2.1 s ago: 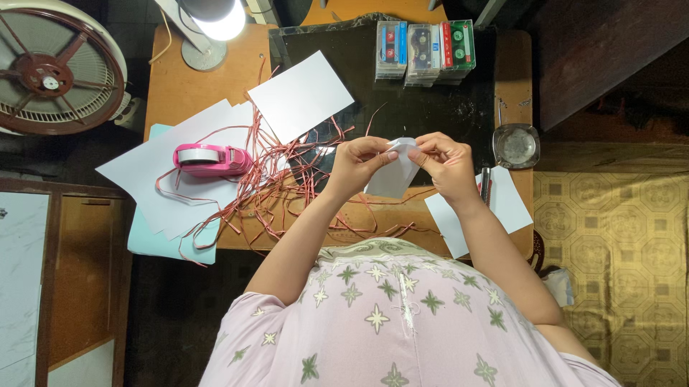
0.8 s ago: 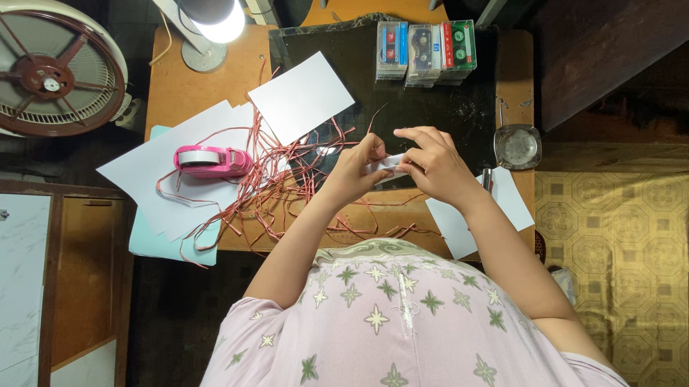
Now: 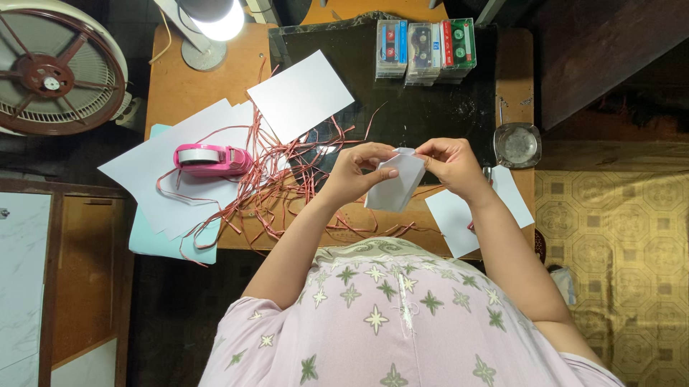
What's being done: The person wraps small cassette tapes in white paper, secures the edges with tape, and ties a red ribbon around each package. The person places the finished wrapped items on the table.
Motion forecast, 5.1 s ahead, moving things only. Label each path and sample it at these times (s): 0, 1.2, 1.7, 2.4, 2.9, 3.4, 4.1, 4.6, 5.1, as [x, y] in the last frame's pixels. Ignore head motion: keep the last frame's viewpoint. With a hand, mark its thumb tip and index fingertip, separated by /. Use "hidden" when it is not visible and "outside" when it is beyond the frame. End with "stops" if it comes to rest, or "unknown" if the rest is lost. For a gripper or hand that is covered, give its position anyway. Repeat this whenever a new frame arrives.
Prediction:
cassette wrapped in white paper: [395, 180] [395, 177] [392, 155] stops
left hand: [394, 174]/[397, 156] [391, 162]/[387, 157] [387, 153]/[385, 147] [382, 167]/[385, 154] [387, 158]/[386, 151] [385, 153]/[389, 148] [382, 156]/[385, 150] [389, 145]/[385, 151] [389, 154]/[381, 146]
right hand: [414, 158]/[411, 156] [409, 161]/[408, 159] [402, 154]/[403, 149] [400, 167]/[400, 159] [400, 159]/[401, 155] [400, 155]/[398, 150] [401, 154]/[396, 148] [397, 148]/[397, 152] [396, 149]/[409, 148]

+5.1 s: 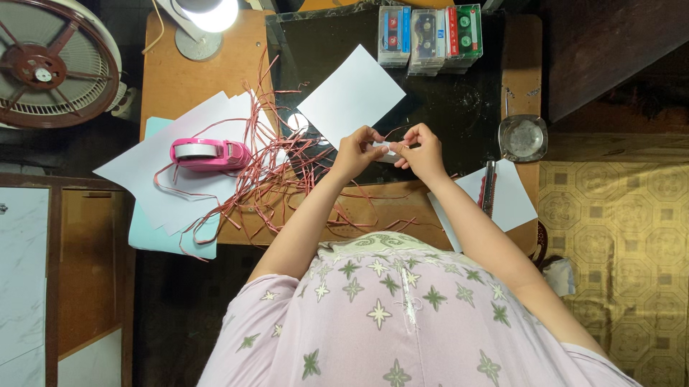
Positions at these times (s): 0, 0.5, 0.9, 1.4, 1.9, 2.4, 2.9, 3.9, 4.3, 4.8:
cassette wrapped in white paper: [388, 153] [388, 151] [390, 155] [370, 191] [331, 194] [281, 206] [276, 203] [274, 192] stops
left hand: [386, 148]/[378, 141] [378, 149]/[383, 139] [382, 151]/[385, 143] [369, 179]/[367, 168] [329, 180]/[328, 177] [272, 193]/[272, 187] [266, 191]/[268, 185] [274, 179]/[266, 174] stops
right hand: [393, 144]/[407, 142] [393, 151]/[394, 140] [392, 155]/[394, 145] [378, 184]/[379, 178] [343, 176]/[340, 165] [283, 160]/[281, 145] [287, 159]/[289, 152] [299, 160]/[297, 149] [294, 162]/[287, 146] [302, 161]/[279, 141]

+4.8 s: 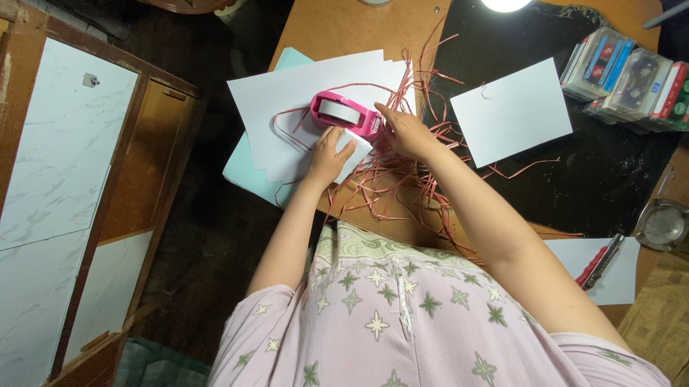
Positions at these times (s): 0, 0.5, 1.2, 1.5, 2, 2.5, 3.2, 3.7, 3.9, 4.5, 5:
cassette wrapped in white paper: [350, 154] [388, 153] [472, 158] [492, 152] [501, 149] [505, 148] [510, 151] [501, 177] [503, 180] [494, 178] [494, 179]
left hand: [355, 140]/[346, 132] [388, 164]/[382, 150] [468, 155]/[460, 146] [492, 154]/[481, 145] [500, 156]/[488, 145] [505, 155]/[493, 145] [509, 168]/[511, 150] [503, 155]/[499, 149] [497, 156]/[495, 150] [492, 152]/[489, 150] [488, 154]/[487, 153]
right hand: [388, 131]/[376, 101] [417, 149]/[406, 159] [498, 165]/[506, 151] [510, 161]/[518, 152] [519, 160]/[522, 154] [520, 158]/[524, 151] [513, 155]/[510, 147] [518, 159]/[522, 141] [520, 159]/[531, 140] [496, 170]/[529, 138] [495, 171]/[534, 133]

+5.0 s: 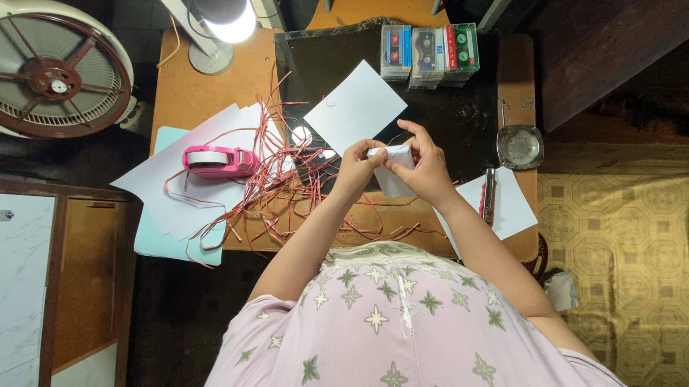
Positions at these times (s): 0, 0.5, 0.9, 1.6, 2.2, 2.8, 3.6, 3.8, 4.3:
cassette wrapped in white paper: [394, 170] [397, 172] [403, 177] [386, 153] [401, 160] [388, 172] [388, 166] [383, 167] [391, 162]
left hand: [385, 151]/[386, 151] [386, 157]/[388, 154] [394, 164]/[397, 154] [357, 134]/[363, 134] [363, 147]/[373, 144] [371, 166]/[368, 165] [326, 175]/[321, 162] stops
right hand: [384, 164]/[399, 122] [385, 174]/[399, 121] [391, 173]/[411, 113] [420, 157]/[395, 168] [422, 166]/[428, 142] [405, 176]/[404, 174] [407, 167]/[417, 159] [393, 163]/[398, 151] [338, 169]/[339, 166]

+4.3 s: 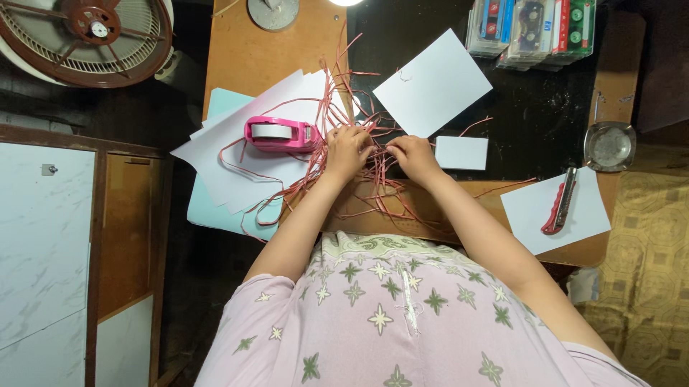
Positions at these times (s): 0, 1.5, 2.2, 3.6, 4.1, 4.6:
single red ribbon strand: hidden [487, 132] [482, 101] [476, 159] [462, 136] [442, 143]
tangled bunch of red ribbons: [342, 159] [392, 163] [392, 163] [348, 172] [362, 165] [362, 165]
left hand: [373, 150]/[367, 143] [416, 124]/[412, 129] [477, 161]/[460, 96] [372, 179]/[379, 157] [447, 134]/[444, 148] [411, 130]/[402, 131]
right hand: [387, 147]/[388, 144] [558, 140]/[552, 139] [502, 105]/[492, 114] [494, 142]/[492, 141] [481, 137]/[483, 139] [476, 152]/[479, 155]

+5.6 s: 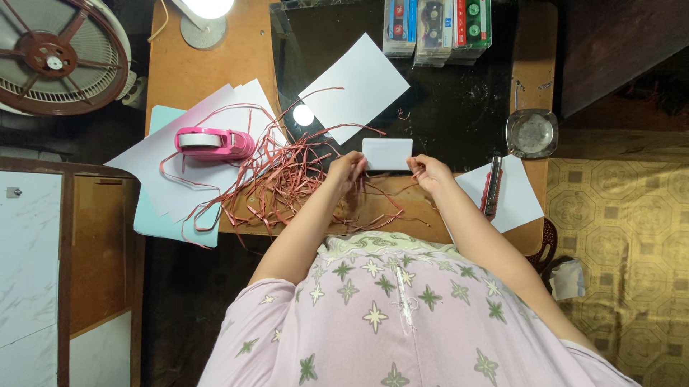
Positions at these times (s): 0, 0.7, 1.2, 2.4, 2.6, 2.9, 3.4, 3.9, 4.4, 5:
single red ribbon strand: [388, 167] [412, 157] [401, 135] [413, 143] [412, 134] [408, 126] [399, 124] [403, 119] [404, 133] [414, 138]
left hand: [361, 152]/[363, 156] [362, 137]/[360, 149] [390, 133]/[398, 133] [416, 149]/[417, 140] [409, 139]/[411, 133] [407, 130]/[409, 123] [398, 127]/[398, 120] [396, 128]/[398, 117] [397, 127]/[401, 125] [418, 120]/[413, 118]
right hand: [413, 154]/[412, 156] [417, 147]/[418, 155] [410, 138]/[418, 150] [408, 139]/[414, 115] [423, 134]/[423, 104] [406, 176]/[398, 137] [398, 162]/[396, 132] [407, 122]/[406, 115] [400, 134]/[420, 80] [399, 174]/[395, 147]

